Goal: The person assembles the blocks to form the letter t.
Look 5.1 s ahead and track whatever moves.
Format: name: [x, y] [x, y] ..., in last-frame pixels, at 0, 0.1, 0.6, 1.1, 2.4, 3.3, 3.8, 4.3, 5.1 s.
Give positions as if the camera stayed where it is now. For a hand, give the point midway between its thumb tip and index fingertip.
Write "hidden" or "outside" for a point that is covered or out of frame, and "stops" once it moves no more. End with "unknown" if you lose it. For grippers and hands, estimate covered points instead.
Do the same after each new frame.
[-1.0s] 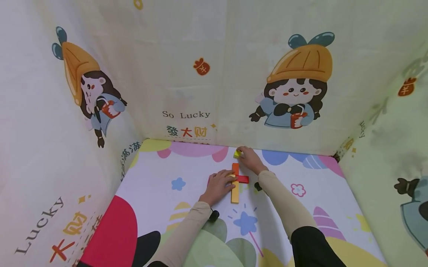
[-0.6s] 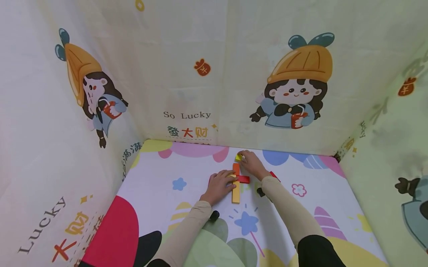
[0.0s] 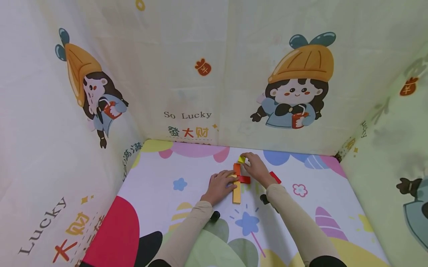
small yellow square block: [241, 159] [242, 160] [243, 168] [246, 180] [244, 198] [241, 207] stops
right hand: [242, 162] [242, 163] [244, 171] [247, 183] [245, 202] [242, 212] stops

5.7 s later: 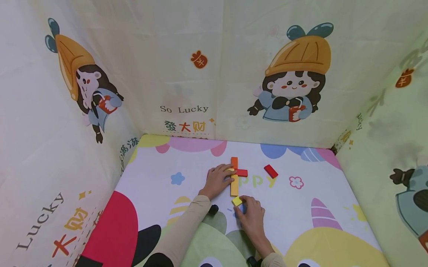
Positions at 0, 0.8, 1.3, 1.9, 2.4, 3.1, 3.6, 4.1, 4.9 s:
right hand: [237, 205] [238, 205] [239, 205] [240, 204] [239, 205] [237, 205] [237, 205] [244, 202] [266, 180]

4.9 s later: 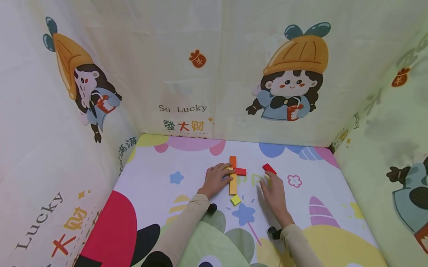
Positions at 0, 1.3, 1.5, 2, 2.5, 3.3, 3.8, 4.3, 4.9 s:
red rectangular block: [269, 169] [269, 169] [269, 169] [268, 169] [267, 172] [264, 180] [258, 189] [256, 194] [253, 200]
right hand: [264, 179] [269, 170] [269, 170] [269, 171] [269, 172] [265, 183] [258, 190] [255, 196] [251, 203]

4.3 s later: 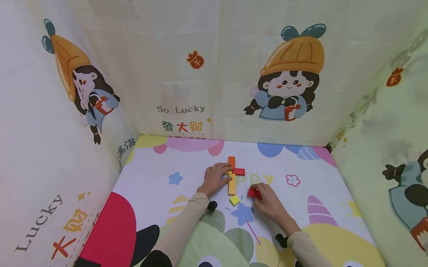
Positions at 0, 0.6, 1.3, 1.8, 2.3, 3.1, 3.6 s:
red rectangular block: [254, 194] [251, 200] [248, 203] [248, 205] [247, 205] [247, 206] hidden
left hand: [233, 174] [234, 174] [233, 195] [233, 204] stops
right hand: [253, 196] [250, 202] [247, 205] stops

